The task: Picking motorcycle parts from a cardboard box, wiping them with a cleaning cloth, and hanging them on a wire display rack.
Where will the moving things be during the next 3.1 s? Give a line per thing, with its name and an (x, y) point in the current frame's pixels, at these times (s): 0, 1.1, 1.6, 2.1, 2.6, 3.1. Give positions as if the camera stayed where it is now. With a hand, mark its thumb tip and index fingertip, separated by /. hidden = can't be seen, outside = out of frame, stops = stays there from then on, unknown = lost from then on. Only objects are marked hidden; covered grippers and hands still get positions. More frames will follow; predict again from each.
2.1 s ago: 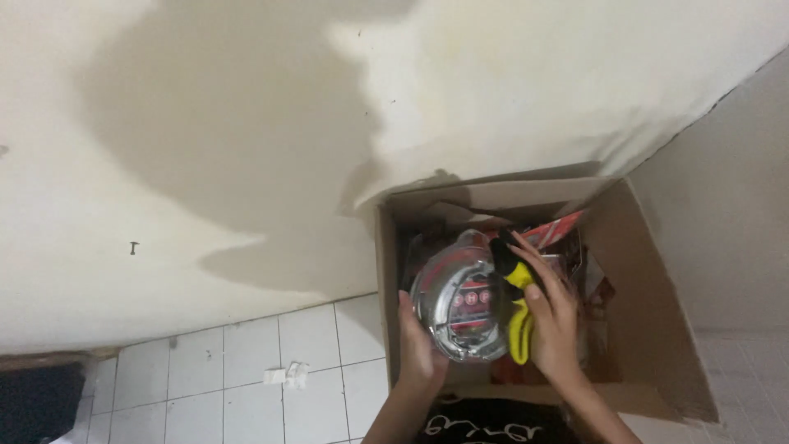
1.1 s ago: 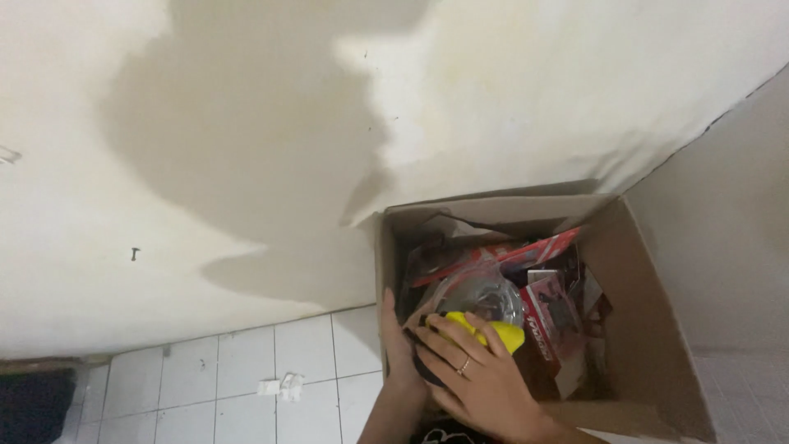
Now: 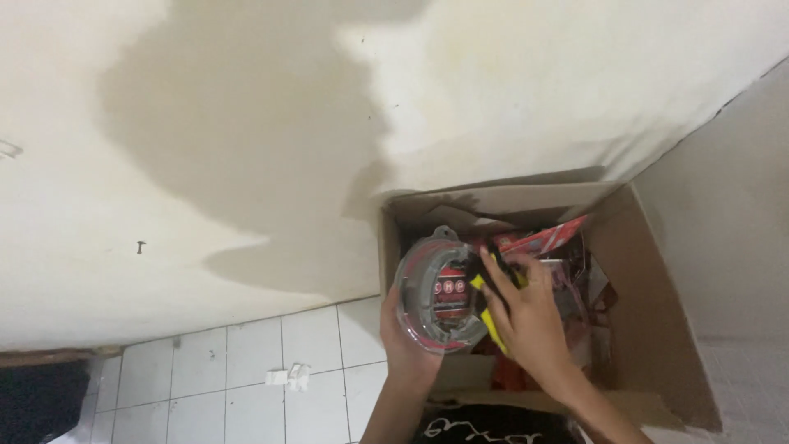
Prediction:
yellow cloth with black trim: (493, 298) (463, 322) (530, 348) (572, 305) (509, 301) (490, 307)
round clear THP brake shoe pack: (444, 294) (476, 302) (472, 309) (499, 347) (482, 341) (480, 338)
left hand: (401, 289)/(423, 270) (421, 294)/(447, 288) (415, 286)/(448, 271) (482, 356)/(447, 305) (435, 300)/(463, 295) (444, 306)/(468, 297)
right hand: (483, 298)/(479, 256) (442, 363)/(433, 323) (508, 365)/(506, 369) (579, 285)/(575, 262) (520, 297)/(522, 282) (479, 336)/(467, 304)

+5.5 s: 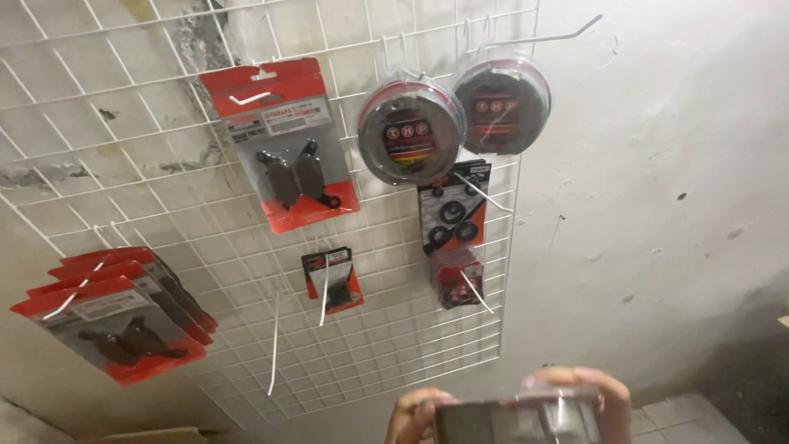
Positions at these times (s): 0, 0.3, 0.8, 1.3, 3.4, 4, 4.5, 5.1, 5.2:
round clear THP brake shoe pack: (518, 419) (482, 272) (432, 158) (431, 150) hidden hidden hidden hidden hidden
left hand: (432, 404)/(455, 402) (448, 319)/(403, 269) (407, 210)/(367, 156) (407, 200)/(367, 146) outside outside outside outside outside
right hand: (545, 411)/(597, 369) (519, 292)/(541, 233) (466, 168)/(474, 109) (464, 150)/(472, 99) outside outside outside/(167, 443) outside outside

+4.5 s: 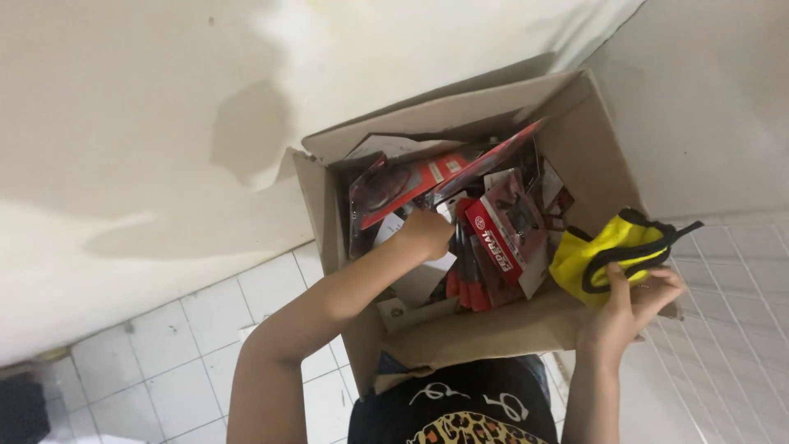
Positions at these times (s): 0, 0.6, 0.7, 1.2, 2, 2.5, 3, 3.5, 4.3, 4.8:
yellow cloth with black trim: (610, 257) (510, 337) (506, 331) (558, 297) (568, 294) (569, 288) (566, 292) (576, 277) (460, 274) (467, 273)
round THP pack with red and black label: hidden hidden hidden hidden (411, 218) (402, 205) (418, 207) (409, 213) (415, 256) (435, 266)
long red blister pack: (404, 185) (404, 185) (404, 185) (404, 185) (410, 192) (400, 178) (397, 187) (416, 166) (414, 184) (414, 184)
red Federal brake pad pack: (508, 229) (508, 229) (508, 229) (572, 221) (591, 232) (597, 235) (588, 241) (536, 263) stops
small white-backed parts pack: (413, 265) (390, 307) (383, 318) (379, 333) (407, 322) (407, 322) (407, 322) (407, 322) hidden hidden
left hand: (439, 239)/(433, 238) (390, 284)/(392, 286) (380, 297)/(383, 298) (386, 312)/(382, 313) (400, 242)/(407, 243) (399, 232)/(391, 233) (432, 233)/(401, 220) (422, 216)/(393, 207) (394, 264)/(423, 258) (425, 282)/(418, 233)
right hand: (617, 266)/(655, 274) (498, 300)/(489, 295) (495, 295)/(493, 271) (568, 275)/(571, 248) (584, 274)/(576, 262) (582, 269)/(576, 253) (560, 303)/(576, 265) (576, 286)/(590, 254) (470, 367)/(447, 314) (451, 334)/(456, 258)

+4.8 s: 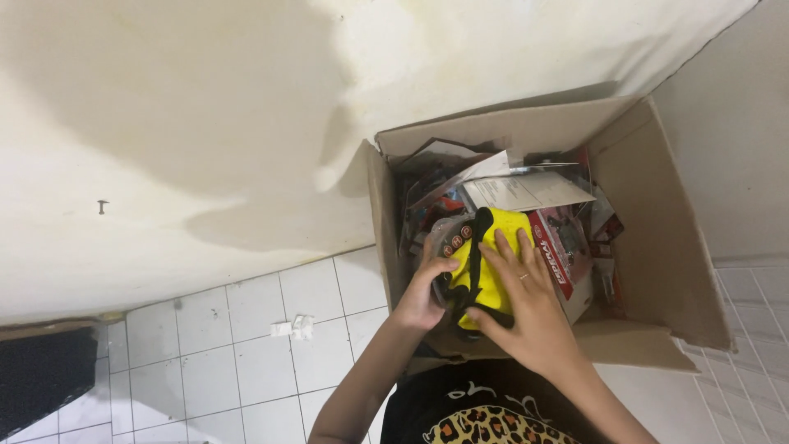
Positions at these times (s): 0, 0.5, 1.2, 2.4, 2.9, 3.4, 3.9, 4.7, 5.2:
yellow cloth with black trim: (491, 265) (562, 247) (465, 272) (466, 270) (445, 276) (460, 258) (462, 296) (458, 236) (444, 254)
round THP pack with red and black label: (462, 257) (474, 267) (483, 257) (477, 257) (477, 252) (477, 243) (463, 250) stops
left hand: (451, 267)/(450, 227) (437, 257)/(450, 238) (437, 255)/(451, 239) (426, 232)/(462, 242) (429, 233)/(463, 230) (423, 230)/(454, 228) (415, 228)/(442, 232) (411, 220)/(450, 223) (410, 223)/(443, 222)
right hand: (468, 314)/(481, 244) (610, 261)/(589, 239) (507, 279)/(474, 254) (433, 319)/(413, 277) (413, 324)/(404, 274) (429, 288)/(427, 233) (448, 325)/(426, 281) (461, 246)/(456, 195) (446, 275)/(444, 246)

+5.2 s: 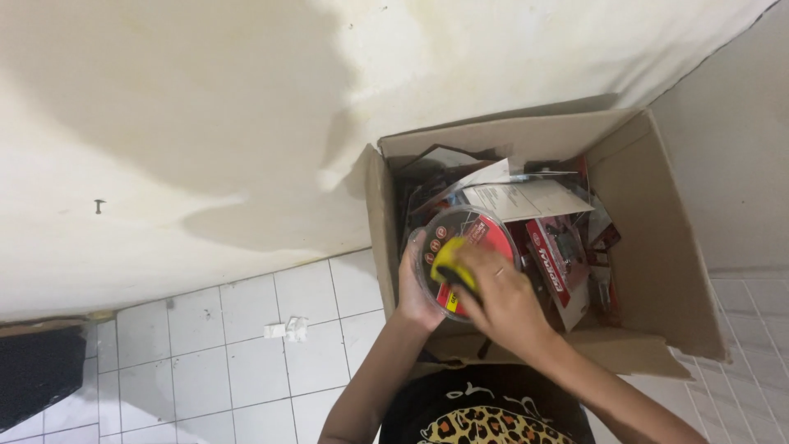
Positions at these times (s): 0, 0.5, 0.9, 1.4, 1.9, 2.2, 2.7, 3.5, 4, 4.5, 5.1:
yellow cloth with black trim: (454, 264) (456, 252) (457, 243) (476, 238) (497, 233) (430, 283) (430, 285) (469, 234) (476, 306) (452, 294) (459, 226)
left hand: (418, 231)/(451, 231) (412, 231)/(444, 232) (422, 231)/(453, 233) (418, 230)/(451, 238) (417, 230)/(445, 238) (416, 240)/(441, 246) (419, 233)/(451, 250) (416, 229)/(449, 237) stops
right hand: (454, 285)/(453, 256) (454, 269)/(454, 241) (455, 261)/(460, 237) (468, 250)/(470, 218) (495, 240)/(511, 221) (425, 287)/(432, 263) (423, 291)/(433, 270) (468, 242)/(479, 217) (490, 325)/(473, 290) (462, 305)/(440, 280) (455, 242)/(476, 228)

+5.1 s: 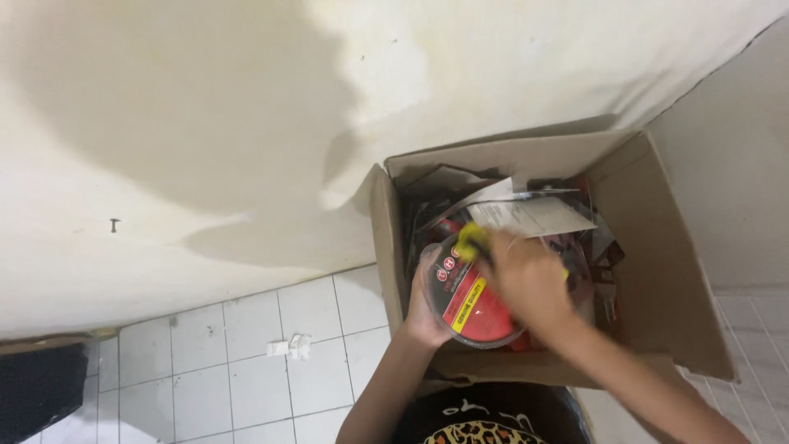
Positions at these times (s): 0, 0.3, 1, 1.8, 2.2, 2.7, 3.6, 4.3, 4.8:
yellow cloth with black trim: (475, 244) (471, 254) (420, 298) (448, 270) (479, 232) (479, 246) (445, 242) (494, 269) (477, 288)
round THP pack with red and black label: (478, 289) (478, 289) (478, 280) (468, 279) (464, 273) (463, 272) (467, 279) (455, 271) (456, 273)
left hand: (438, 241)/(468, 251) (445, 247)/(467, 258) (432, 266)/(459, 261) (422, 247)/(453, 244) (407, 241)/(438, 248) (401, 237)/(437, 243) (417, 245)/(447, 244) (399, 240)/(434, 244) (392, 242)/(423, 247)
right hand: (471, 260)/(492, 246) (467, 269)/(476, 242) (417, 328)/(425, 286) (453, 288)/(452, 257) (481, 246)/(483, 219) (475, 262)/(489, 235) (442, 254)/(454, 231) (489, 285)/(494, 257) (470, 302)/(479, 277)

